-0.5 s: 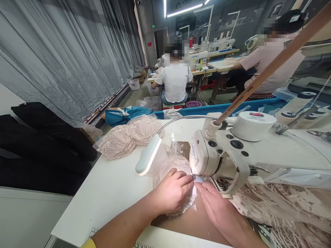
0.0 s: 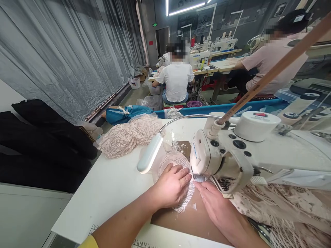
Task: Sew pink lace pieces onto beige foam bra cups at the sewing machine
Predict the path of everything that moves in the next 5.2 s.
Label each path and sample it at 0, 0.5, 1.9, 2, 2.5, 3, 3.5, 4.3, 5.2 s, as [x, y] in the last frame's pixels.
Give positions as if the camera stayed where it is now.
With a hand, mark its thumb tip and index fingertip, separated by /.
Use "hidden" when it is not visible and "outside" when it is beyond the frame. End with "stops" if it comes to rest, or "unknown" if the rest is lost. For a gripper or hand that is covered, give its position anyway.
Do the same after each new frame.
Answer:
left hand: [189, 188]/[193, 178] [177, 194]/[183, 184] [164, 188]/[158, 192] [166, 186]/[161, 190] [169, 207]/[155, 209] [184, 197]/[189, 196] [191, 202]/[198, 190] [189, 198]/[195, 188] [186, 201]/[193, 200]
right hand: [206, 194]/[192, 181] [204, 198]/[192, 189] [201, 207]/[189, 205] [202, 207]/[189, 206] [202, 206]/[188, 205] [202, 204]/[189, 197] [204, 206]/[192, 203] [205, 204]/[191, 194] [208, 212]/[190, 206]

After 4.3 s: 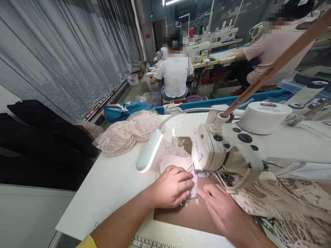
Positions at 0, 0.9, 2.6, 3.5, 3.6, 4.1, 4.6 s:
beige foam bra cup with pink lace: [178, 172] [177, 171] [176, 165] [173, 163] [175, 179] [179, 191] [179, 189]
left hand: [192, 194]/[197, 184] [188, 197]/[195, 195] [191, 186]/[198, 180] [187, 182]/[186, 172] [188, 189]/[183, 181] [195, 194]/[198, 184] [196, 193]/[199, 180]
right hand: [208, 199]/[193, 190] [210, 207]/[192, 201] [211, 192]/[194, 181] [209, 190]/[196, 177] [211, 191]/[197, 178] [210, 198]/[197, 189] [213, 201]/[198, 191]

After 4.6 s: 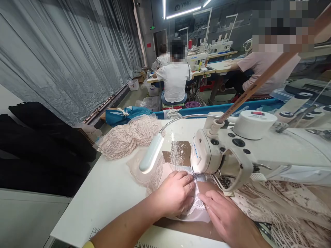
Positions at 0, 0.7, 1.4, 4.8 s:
beige foam bra cup with pink lace: [178, 193] [178, 186] [177, 177] [179, 176]
left hand: [195, 198]/[198, 184] [194, 202]/[197, 189] [187, 190]/[194, 180] [248, 243]/[261, 231]

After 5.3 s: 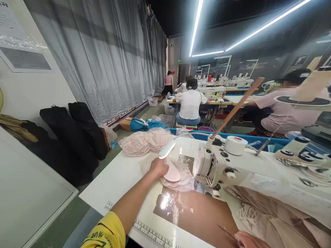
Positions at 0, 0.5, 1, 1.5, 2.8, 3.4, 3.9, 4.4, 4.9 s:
beige foam bra cup with pink lace: [173, 174] [165, 213] [172, 220] [173, 214] [173, 221] [174, 222] [177, 221] stops
black metal thread snips: hidden [212, 215] [194, 203] [197, 204] [191, 206] [194, 204] [193, 203] [196, 205] [188, 203]
left hand: [169, 167]/[168, 160] [170, 196]/[168, 194] [184, 204]/[183, 197] [184, 197]/[185, 199] [186, 211]/[185, 211] [174, 203]/[181, 194] [171, 209]/[169, 207] [184, 202]/[186, 208] [187, 206]/[174, 211]

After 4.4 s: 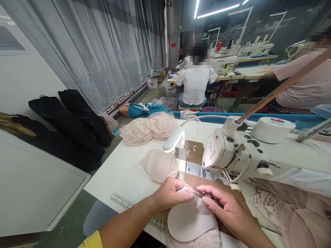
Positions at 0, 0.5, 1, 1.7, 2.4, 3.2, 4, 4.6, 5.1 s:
beige foam bra cup with pink lace: [190, 220] [190, 221] [186, 212] [209, 223] [209, 223] [209, 223] [209, 223] [209, 223] [149, 155]
beige foam bra cup with pink lace: [160, 165] [160, 165] [164, 177] [165, 198] [173, 203] [172, 201] [170, 205] [164, 210] [140, 153]
black metal thread snips: [208, 197] [199, 196] [191, 221] [199, 187] [200, 183] [193, 185] [193, 184] [181, 168] [170, 155]
left hand: [196, 197]/[196, 200] [199, 201]/[183, 203] [172, 167]/[171, 160] [176, 182]/[177, 177] [188, 190]/[186, 185] [191, 189]/[183, 191] [190, 190]/[185, 194] [179, 196]/[184, 184] [133, 145]/[132, 147]
right hand: [203, 196]/[196, 189] [198, 194]/[191, 195] [204, 224]/[194, 224] [189, 184]/[194, 192] [190, 179]/[191, 189] [190, 185]/[186, 185] [192, 183]/[189, 187] unknown

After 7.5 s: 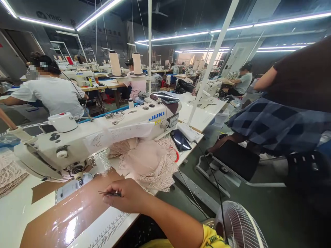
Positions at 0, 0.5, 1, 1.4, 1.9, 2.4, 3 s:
beige foam bra cup with pink lace: hidden hidden outside outside outside outside [44, 208]
black metal thread snips: [110, 194] [100, 196] [23, 244] outside outside [103, 190] hidden
right hand: [103, 202]/[100, 198] [88, 206]/[91, 198] outside outside outside [96, 197]/[97, 192] [86, 210]/[85, 206]

